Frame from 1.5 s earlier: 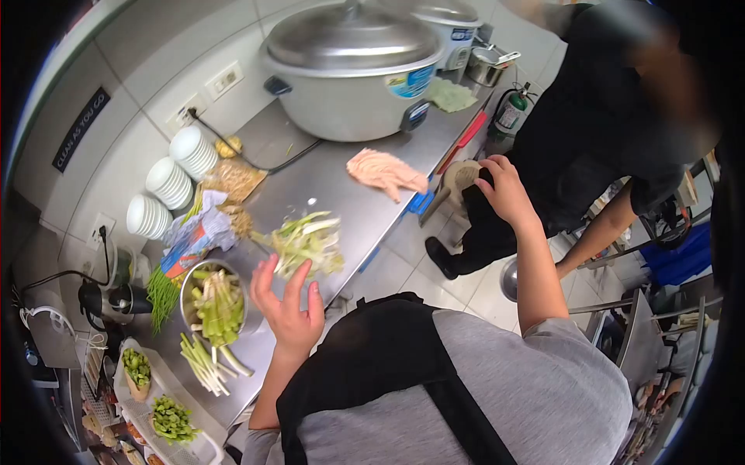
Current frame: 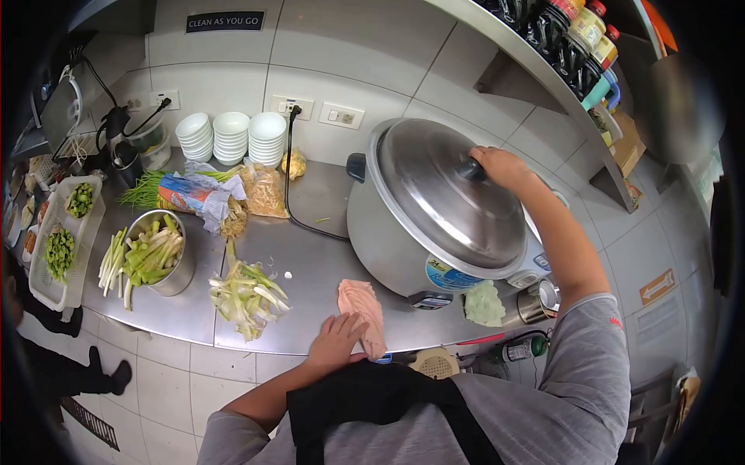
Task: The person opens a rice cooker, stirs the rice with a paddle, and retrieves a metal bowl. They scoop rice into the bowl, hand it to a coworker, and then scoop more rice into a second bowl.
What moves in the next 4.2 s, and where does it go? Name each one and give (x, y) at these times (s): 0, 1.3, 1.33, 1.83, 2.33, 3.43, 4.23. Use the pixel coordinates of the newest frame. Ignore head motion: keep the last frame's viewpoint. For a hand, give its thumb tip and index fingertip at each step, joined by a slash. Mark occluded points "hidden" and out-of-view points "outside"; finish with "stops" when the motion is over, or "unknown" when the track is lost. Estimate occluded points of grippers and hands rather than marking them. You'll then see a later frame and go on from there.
steel lid with white handle: hidden (543, 208) (546, 209) (485, 178) hidden (472, 179) (472, 179)
wooden chopsticks: hidden hidden hidden hidden hidden (549, 314) (595, 241)
left hand: (366, 352)/(367, 320) (343, 311)/(335, 309) stops
right hand: (485, 161)/(479, 156) (563, 188)/(563, 186) (564, 186)/(564, 185) (516, 153)/(515, 149) unknown

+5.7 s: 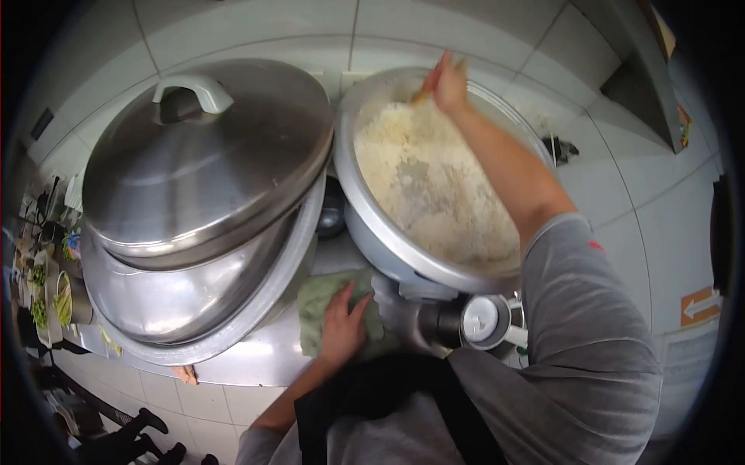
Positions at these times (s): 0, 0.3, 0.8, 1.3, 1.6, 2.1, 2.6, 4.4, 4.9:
wooden chopsticks: (428, 88) (444, 158) (432, 165) (417, 123) (410, 146) (474, 188) (517, 203) (457, 179) hidden
steel utensil pot: (468, 323) (468, 323) (468, 323) (468, 323) (468, 323) (497, 318) (494, 322) (346, 312) (346, 312)
left hand: (366, 318)/(366, 295) (359, 322)/(359, 296) (396, 303)/(391, 277) (443, 284)/(442, 261) (449, 281)/(435, 265) (465, 340)/(453, 316) (474, 336)/(457, 303) outside unknown
right hand: (445, 54)/(437, 72) (452, 88)/(458, 118) (434, 93)/(447, 125) (422, 71)/(435, 102) (406, 102)/(421, 133) (455, 149)/(478, 175) (538, 129)/(538, 162) (451, 103)/(464, 130) unknown

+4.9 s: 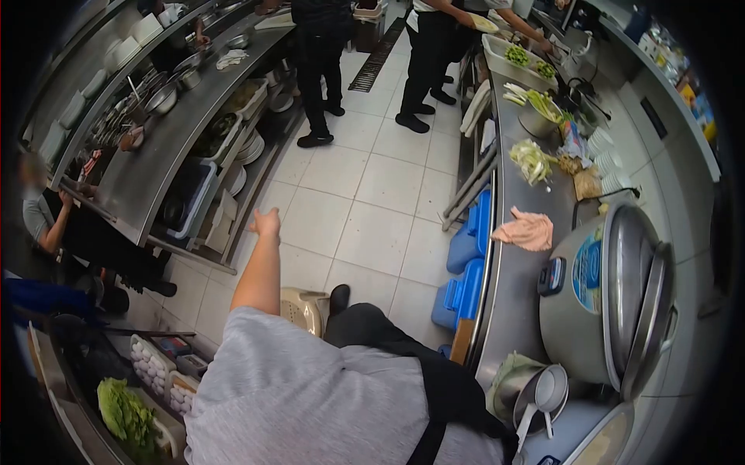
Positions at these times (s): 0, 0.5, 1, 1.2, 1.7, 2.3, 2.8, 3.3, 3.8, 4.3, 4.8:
wooden chopsticks: hidden hidden hidden (298, 161) (268, 182) (247, 192) (309, 222) (442, 284) hidden outside outside
gray plastic bin: (192, 200) (192, 200) (195, 194) (207, 208) (215, 216) (213, 193) (193, 175) hidden hidden hidden hidden
metal bowl: hidden hidden hidden (186, 212) (203, 210) (175, 224) (214, 206) (350, 214) (498, 337) (497, 336) (502, 342)
metal bowl: hidden hidden hidden hidden hidden hidden (224, 189) (378, 219) (542, 375) (573, 381) (573, 381)

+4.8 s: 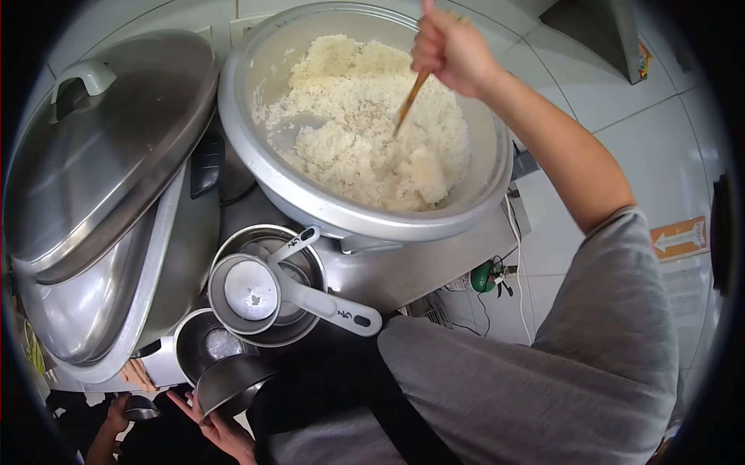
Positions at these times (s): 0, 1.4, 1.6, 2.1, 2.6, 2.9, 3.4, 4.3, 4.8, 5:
wooden chopsticks: (417, 88) (453, 115) (457, 162) (467, 93) (432, 138) (407, 137) (422, 141) (455, 143) (434, 151) (414, 102)
metal bowl: (233, 385) (409, 87) (396, 84) (392, 86) (364, 61) (387, 69) (373, 65) (367, 58) (371, 57) (365, 54)
left hand: (207, 403)/(192, 386) (313, 151)/(348, 51) (313, 151)/(348, 50) (312, 153)/(334, 54) (308, 136)/(321, 39) (309, 131)/(340, 38) (295, 116)/(320, 27) (294, 123)/(326, 32) (297, 124)/(343, 31) (297, 127)/(334, 30)
right hand: (407, 49)/(428, 84) (474, 27)/(480, 69) (438, 83)/(455, 118) (472, 37)/(473, 66) (447, 70)/(444, 94) (429, 64)/(422, 84) (404, 64)/(417, 89) (435, 68)/(450, 95) (408, 107)/(420, 126) (424, 35)/(424, 56)

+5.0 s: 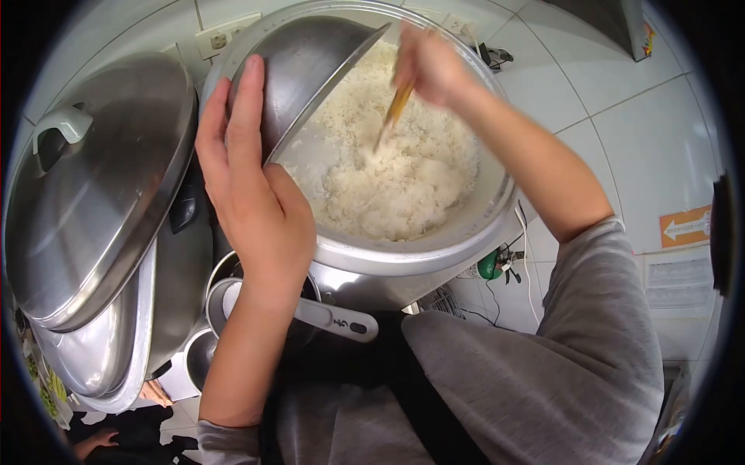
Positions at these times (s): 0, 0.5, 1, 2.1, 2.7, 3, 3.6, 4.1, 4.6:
wooden chopsticks: (397, 105) (458, 131) (444, 166) (227, 312) stops
white rice paddle: (335, 320) (335, 320) (335, 320) (298, 326) (386, 363) (493, 133) (478, 118) (443, 173) (459, 61)
metal bowl: (312, 81) (312, 85) (306, 87) (111, 444) (83, 410) (326, 176) (359, 97) (341, 99) (376, 117)
left hand: (260, 166)/(273, 61) (260, 161)/(273, 63) (249, 165)/(251, 65) unknown
right hand: (401, 29)/(402, 53) (452, 36)/(458, 64) (421, 80)/(431, 112) (315, 342)/(305, 298) (481, 406)/(436, 385) (564, 157)/(538, 131) (488, 123)/(492, 105) (435, 186)/(446, 174) (483, 68)/(480, 48)

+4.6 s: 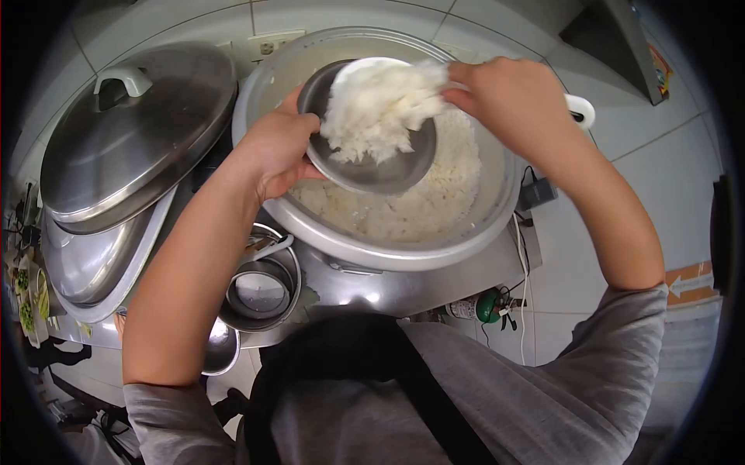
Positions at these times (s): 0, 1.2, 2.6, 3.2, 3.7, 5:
white rice paddle: (442, 84) (478, 126) (436, 67) (467, 76) (430, 205) (449, 97)
metal bowl: (368, 128) (312, 93) (364, 109) (329, 97) (303, 98) (381, 105)
left hand: (322, 127)/(320, 88) (287, 114)/(268, 66) (331, 130)/(316, 92) (293, 127)/(285, 82) (286, 135)/(258, 93) (354, 140)/(324, 91)
right hand: (459, 89)/(460, 72) (477, 142)/(485, 137) (453, 67)/(451, 45) (465, 73)/(468, 55) (425, 216)/(433, 200) (477, 111)/(472, 93)

